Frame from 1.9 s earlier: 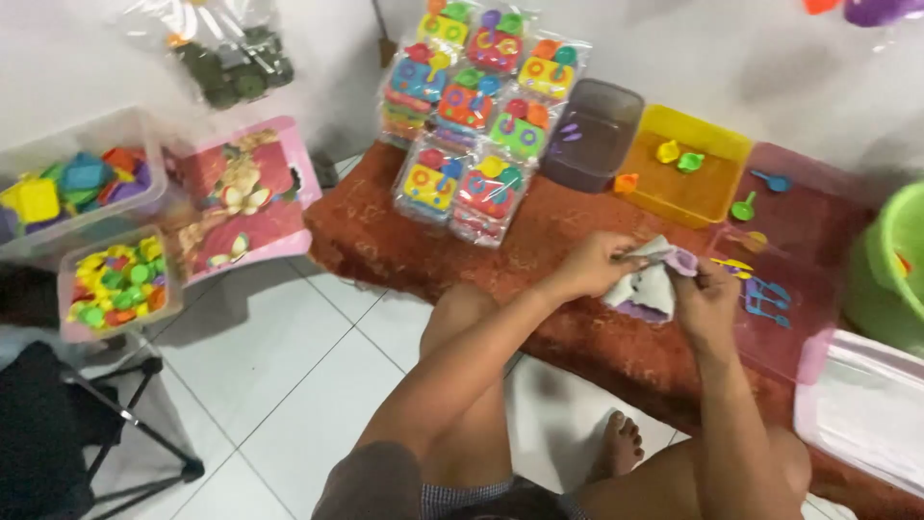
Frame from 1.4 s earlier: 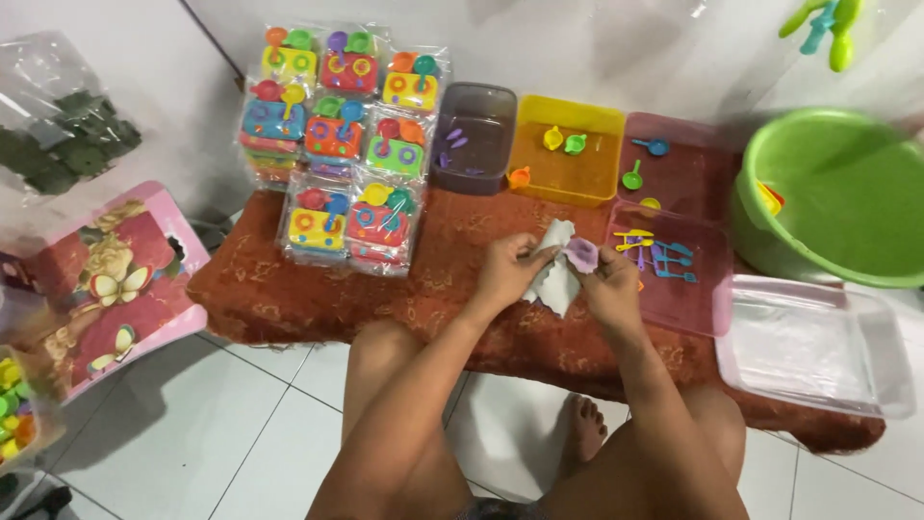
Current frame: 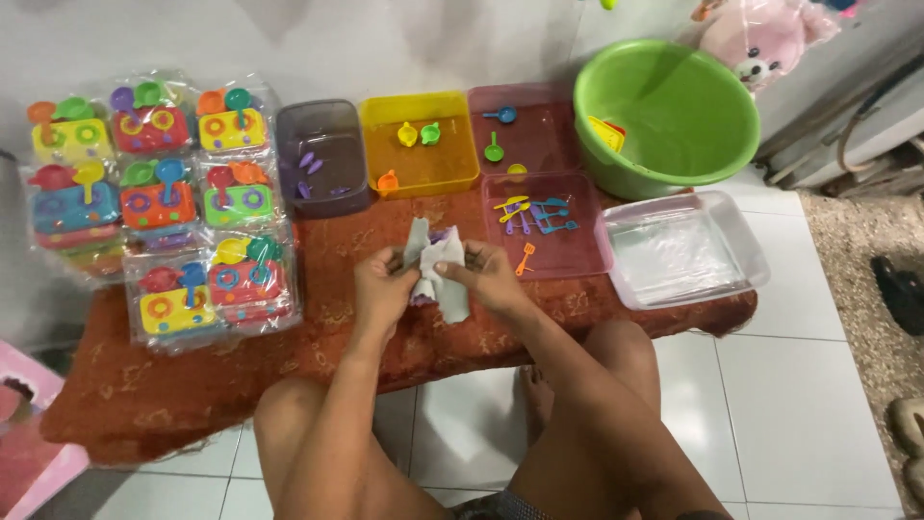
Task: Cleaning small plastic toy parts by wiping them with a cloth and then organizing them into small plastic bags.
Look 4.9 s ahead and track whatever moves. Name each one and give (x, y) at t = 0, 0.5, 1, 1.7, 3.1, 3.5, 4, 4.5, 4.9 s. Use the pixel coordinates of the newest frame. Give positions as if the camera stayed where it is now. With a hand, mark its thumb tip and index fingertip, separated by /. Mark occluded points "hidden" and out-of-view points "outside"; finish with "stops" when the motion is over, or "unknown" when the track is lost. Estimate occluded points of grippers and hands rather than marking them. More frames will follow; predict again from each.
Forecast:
pale grey and lilac cloth: (437, 273) (412, 261) (399, 264) (403, 268) (399, 283) (397, 285) (393, 277) (408, 271) (406, 270)
left hand: (422, 267)/(419, 253) (430, 258)/(417, 247) (427, 268)/(414, 245) (428, 264)/(416, 247) (426, 257)/(424, 263) (421, 254)/(424, 268) (401, 248)/(409, 263) (416, 262)/(417, 250) (418, 266)/(414, 264)
right hand: (430, 270)/(441, 262) (442, 263)/(443, 256) (447, 266)/(445, 248) (446, 250)/(448, 238) (433, 266)/(441, 251) (435, 266)/(442, 252) (429, 268)/(436, 256) (450, 248)/(452, 247) (433, 267)/(443, 246)

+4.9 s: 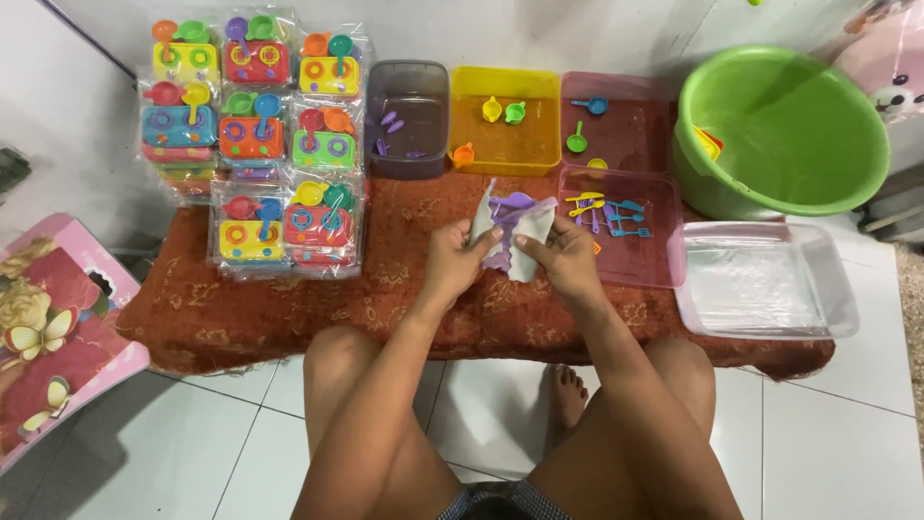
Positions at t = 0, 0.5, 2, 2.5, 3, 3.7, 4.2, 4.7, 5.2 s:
pale grey and lilac cloth: (513, 233) (503, 239) (448, 211) (438, 204) (394, 214) stops
purple toy stove: hidden hidden (470, 248) (470, 248) (470, 248) (470, 248) (451, 252) (493, 193) (530, 216)
clear plastic bag: hidden hidden (785, 288) (777, 265) (602, 217) (444, 209) (420, 208) (445, 242) (486, 275)
left hand: (496, 236)/(492, 233) (497, 233)/(498, 246) (428, 223)/(410, 194) (439, 213)/(425, 184) (504, 228)/(485, 183) (446, 185)/(450, 182) (415, 183)/(414, 178) (462, 205)/(458, 203) (524, 254)/(523, 245)
right hand: (512, 239)/(525, 220) (510, 236)/(514, 223) (766, 239)/(774, 242) (769, 275)/(761, 275) (610, 232)/(598, 239) (504, 273)/(499, 261) (475, 264)/(468, 240) (501, 207)/(518, 173) (539, 228)/(545, 229)

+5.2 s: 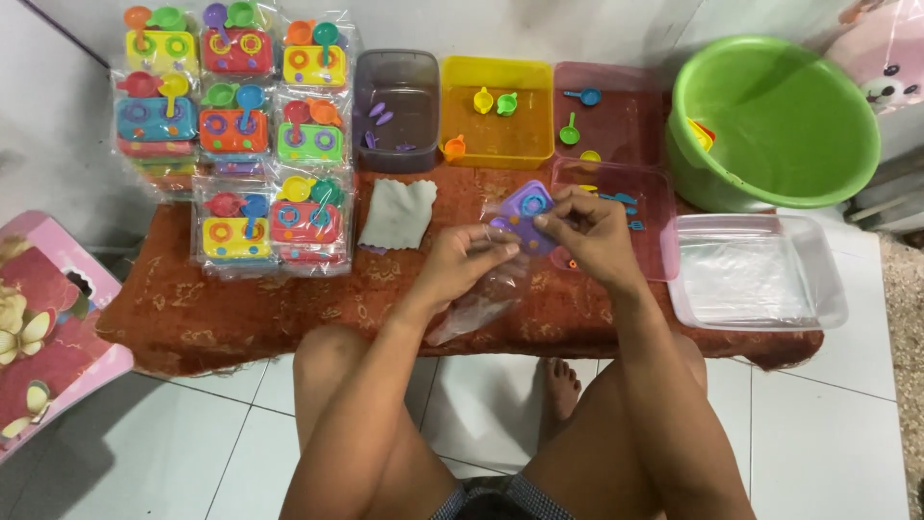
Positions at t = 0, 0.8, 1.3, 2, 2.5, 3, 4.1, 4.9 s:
purple toy stove: (528, 214) (533, 187) (535, 216) (538, 227) (536, 199) (538, 224) (522, 236) (510, 243)
clear plastic bag: (487, 274) (498, 276) (497, 280) (499, 277) (501, 274) (499, 273) (512, 259) (511, 254)
left hand: (525, 252)/(523, 243) (525, 254)/(529, 237) (526, 259)/(528, 244) (524, 261)/(526, 248) (521, 254)/(519, 252) (521, 243)/(523, 243) (505, 221)/(512, 224) (497, 217)/(502, 212)
right hand: (538, 225)/(544, 226) (555, 183)/(550, 194) (550, 211)/(559, 220) (533, 242)/(542, 228) (556, 211)/(555, 192) (552, 228)/(557, 221) (530, 231)/(544, 184) (523, 235)/(526, 212)

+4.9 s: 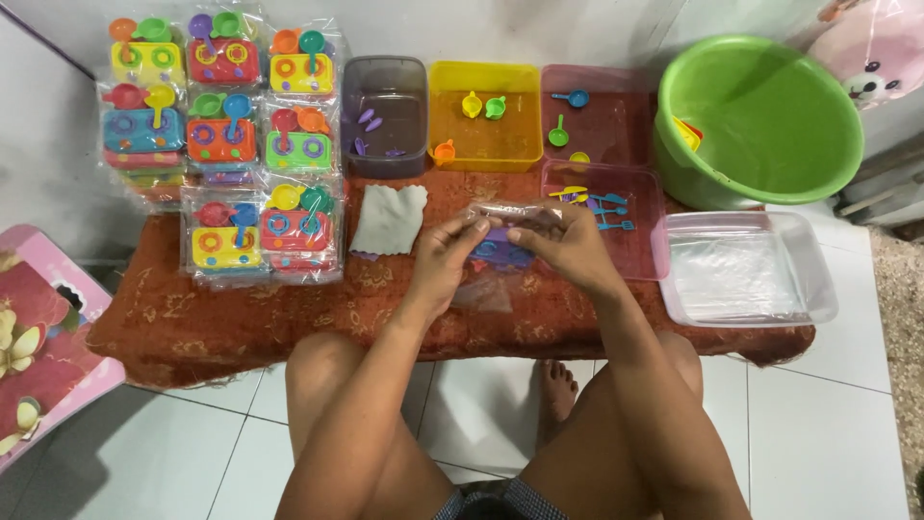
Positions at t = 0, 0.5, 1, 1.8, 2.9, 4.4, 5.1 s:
purple toy stove: (501, 247) (530, 246) (542, 277) (533, 258) (430, 249) (485, 303) (487, 302)
clear plastic bag: (501, 257) (545, 236) (542, 244) (545, 218) (394, 172) (517, 230) (515, 237)
pair of small orange toy foods: hidden hidden (445, 276) (445, 276) (445, 276) (577, 171) (540, 181)
left hand: (487, 221)/(492, 216) (523, 289)/(520, 264) (524, 300)/(526, 285) (553, 286)/(479, 213) (395, 198)/(407, 176) (508, 246)/(521, 237) (520, 256)/(532, 243)
right hand: (513, 238)/(516, 216) (553, 219)/(559, 217) (576, 229)/(596, 189) (539, 220)/(557, 212) (455, 268)/(449, 264) (564, 181)/(579, 159) (551, 190)/(543, 168)

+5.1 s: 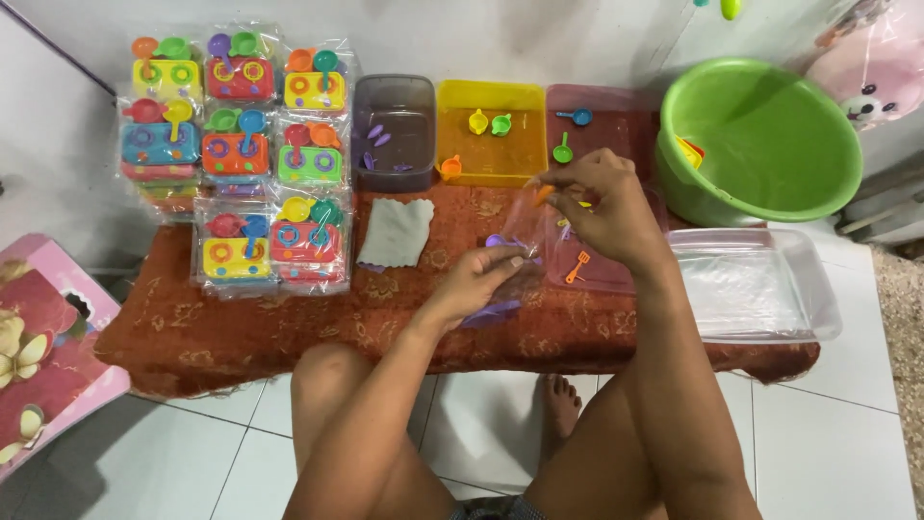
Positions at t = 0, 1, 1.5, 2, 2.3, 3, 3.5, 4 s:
purple toy stove: (491, 312) (499, 307) (522, 279) (531, 301) (531, 294) (529, 280) stops
clear plastic bag: (520, 248) (527, 240) (555, 234) (558, 233) (554, 227) (535, 203) (534, 200) (537, 195)
pair of small orange toy foods: (544, 194) (539, 206) (569, 207) (563, 250) (545, 255) (531, 246) (538, 253) (530, 247)
left hand: (524, 266)/(536, 254) (527, 257)/(532, 224) (534, 296)/(543, 259) (541, 298)/(554, 270) (535, 294)/(545, 258) (516, 283)/(531, 259) (507, 280)/(524, 255) (508, 271)/(525, 245)
right hand: (555, 202)/(548, 181) (551, 205)/(541, 185) (588, 190)/(581, 181) (577, 207)/(562, 185) (549, 234)/(548, 224) (540, 243)/(541, 223) (544, 236)/(544, 221) (531, 256)/(535, 224)

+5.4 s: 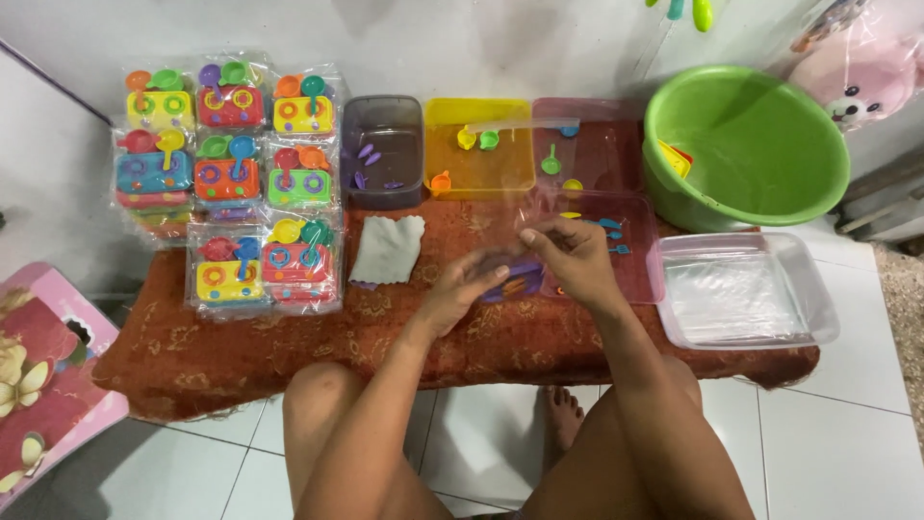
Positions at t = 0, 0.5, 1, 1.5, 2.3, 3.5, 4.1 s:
purple toy stove: (513, 282) (443, 264) (437, 269) (436, 272) (437, 274) (485, 289) (490, 304)
clear plastic bag: (528, 207) (433, 201) (410, 194) (407, 197) (422, 209) (501, 222) (512, 227)
pair of small orange toy foods: (510, 287) (444, 267) (437, 272) (437, 275) (437, 278) hidden (488, 307)
purple toy fork: hidden (494, 296) (494, 296) (494, 296) hidden (526, 167) (523, 215)
left hand: (509, 273)/(511, 248) (425, 223)/(440, 205) (418, 221)/(431, 207) (417, 221)/(430, 208) (433, 218)/(441, 211) (500, 258)/(507, 250) (495, 262)/(501, 253)
right hand: (523, 237)/(522, 238) (514, 255)/(513, 245) (487, 281)/(484, 267) (493, 283)/(491, 278) (490, 296)/(487, 288) (532, 177)/(546, 161) (536, 208)/(529, 198)

